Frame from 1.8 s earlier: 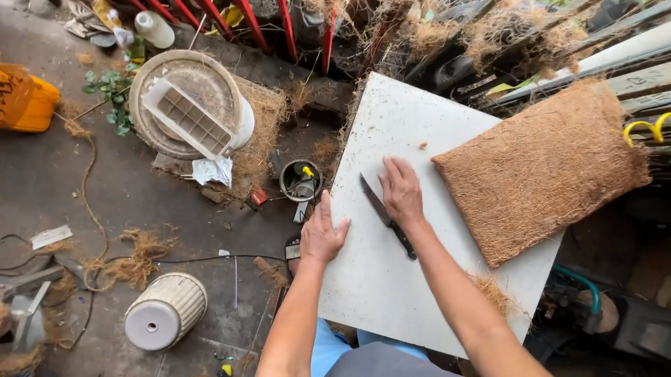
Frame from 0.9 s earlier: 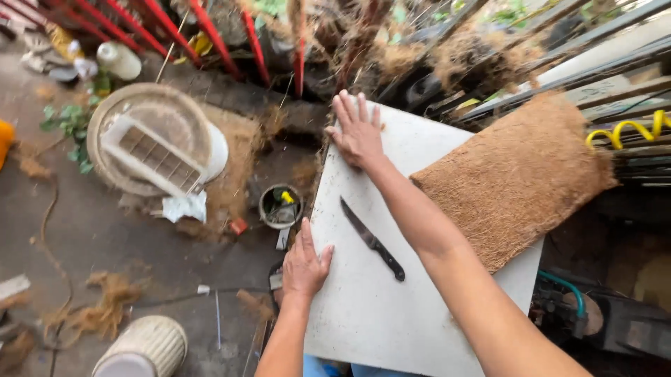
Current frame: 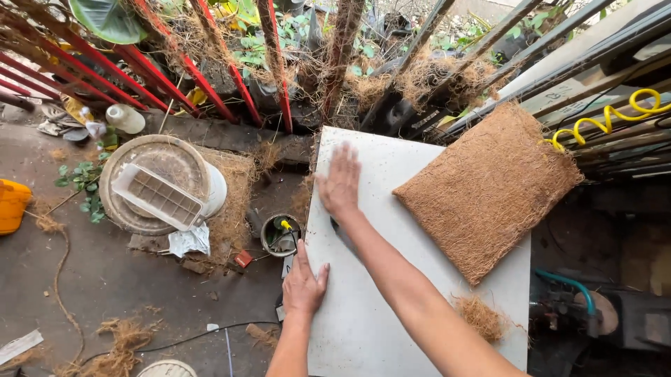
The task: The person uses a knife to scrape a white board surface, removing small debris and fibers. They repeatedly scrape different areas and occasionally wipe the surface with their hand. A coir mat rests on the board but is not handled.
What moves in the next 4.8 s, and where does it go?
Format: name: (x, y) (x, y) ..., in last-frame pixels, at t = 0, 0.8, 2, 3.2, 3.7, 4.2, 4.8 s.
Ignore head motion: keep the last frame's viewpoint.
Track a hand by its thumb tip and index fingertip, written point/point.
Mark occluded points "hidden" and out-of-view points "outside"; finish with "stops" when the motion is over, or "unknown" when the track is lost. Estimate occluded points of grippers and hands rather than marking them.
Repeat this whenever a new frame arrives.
black-handled knife: (342, 235) hidden (351, 239) (354, 173) hidden hidden hidden
right hand: (316, 173)/(340, 146) (284, 208)/(286, 192) (352, 236)/(350, 237) (361, 153)/(362, 141) (356, 160)/(335, 142) (343, 152)/(334, 138) (344, 153)/(324, 136)

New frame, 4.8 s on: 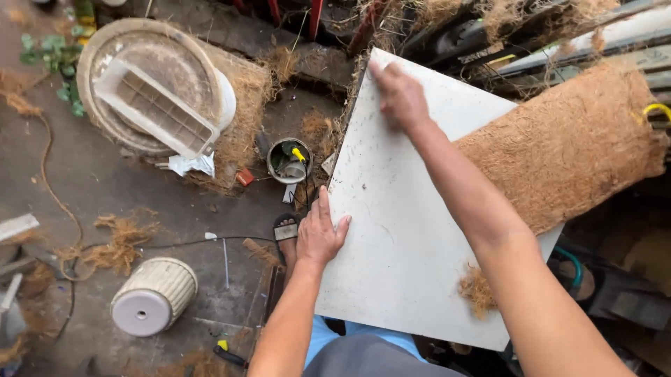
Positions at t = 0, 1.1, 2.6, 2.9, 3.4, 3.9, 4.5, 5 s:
black-handled knife: hidden (381, 69) hidden (406, 132) hidden hidden hidden hidden
right hand: (389, 87)/(369, 60) (381, 55)/(378, 30) (382, 88)/(366, 75) (383, 113)/(361, 92) (392, 115)/(371, 86) (399, 122)/(377, 97) (380, 138)/(360, 117) (411, 110)/(408, 79)

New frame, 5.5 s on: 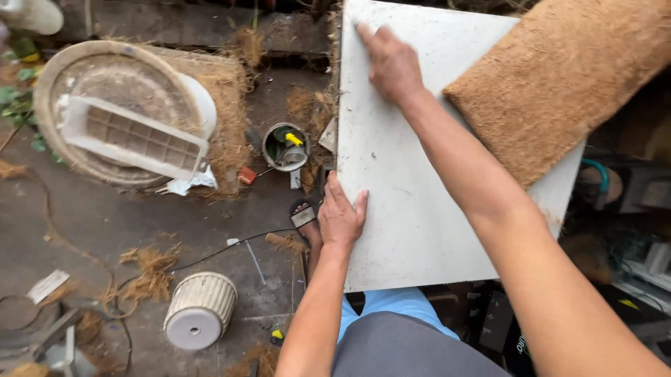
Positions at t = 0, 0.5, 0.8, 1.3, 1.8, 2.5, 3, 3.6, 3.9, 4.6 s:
black-handled knife: hidden (400, 100) (398, 103) (395, 106) (393, 104) (396, 117) (397, 127) (392, 169) (389, 188) (393, 184)
left hand: (365, 193)/(331, 174) (364, 194)/(330, 174) (364, 194)/(331, 174) (364, 192)/(330, 172) (363, 195)/(328, 174) (364, 193)/(331, 173) (356, 193)/(332, 172) (337, 204)/(324, 183) (351, 240)/(318, 212) (361, 280)/(347, 276)
right hand: (387, 56)/(370, 21) (362, 83)/(340, 71) (367, 96)/(342, 77) (375, 110)/(348, 93) (388, 110)/(366, 83) (407, 106)/(388, 77) (393, 129)/(370, 108) (390, 175)/(375, 151) (373, 169)/(345, 153) (370, 192)/(345, 174)

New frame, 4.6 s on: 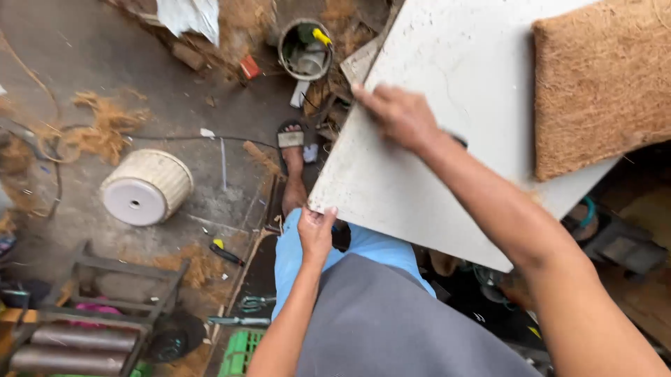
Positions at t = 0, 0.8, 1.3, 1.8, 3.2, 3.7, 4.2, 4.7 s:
black-handled knife: (415, 117) hidden hidden (442, 159) (487, 178) (497, 222) (477, 157) (496, 143)
left hand: (334, 211)/(320, 202) (361, 213)/(338, 202) (377, 217)/(362, 211) (392, 204)/(371, 169) (453, 232)/(471, 207) (287, 96)/(265, 96) (417, 186)/(409, 151) (444, 175)/(450, 141)
right hand: (384, 119)/(369, 82) (371, 138)/(354, 124) (379, 147)/(358, 124) (424, 124)/(423, 99) (494, 140)/(491, 133) (495, 191)/(492, 180) (471, 132)/(468, 113) (501, 110)/(499, 88)

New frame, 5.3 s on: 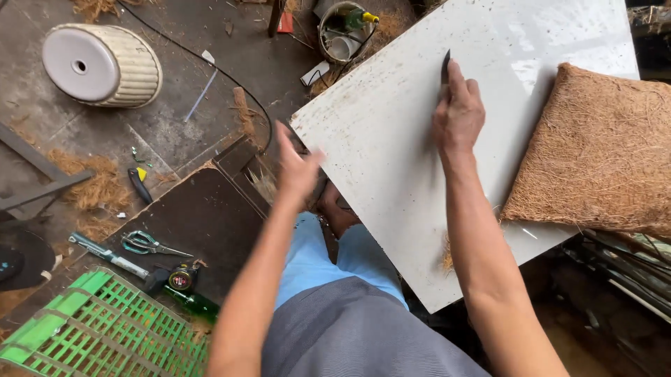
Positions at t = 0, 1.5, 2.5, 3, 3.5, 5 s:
black-handled knife: (445, 105) hidden (372, 116) (366, 118) (359, 121) (417, 168)
left hand: (316, 148)/(283, 126) (350, 192)/(334, 170) (354, 190)/(332, 162) (356, 192)/(338, 164) (350, 190)/(323, 158) (309, 146)/(299, 120)
right hand: (439, 98)/(441, 66) (388, 101)/(380, 72) (371, 105)/(355, 70) (373, 98)/(362, 67) (348, 115)/(336, 93) (429, 132)/(441, 114)

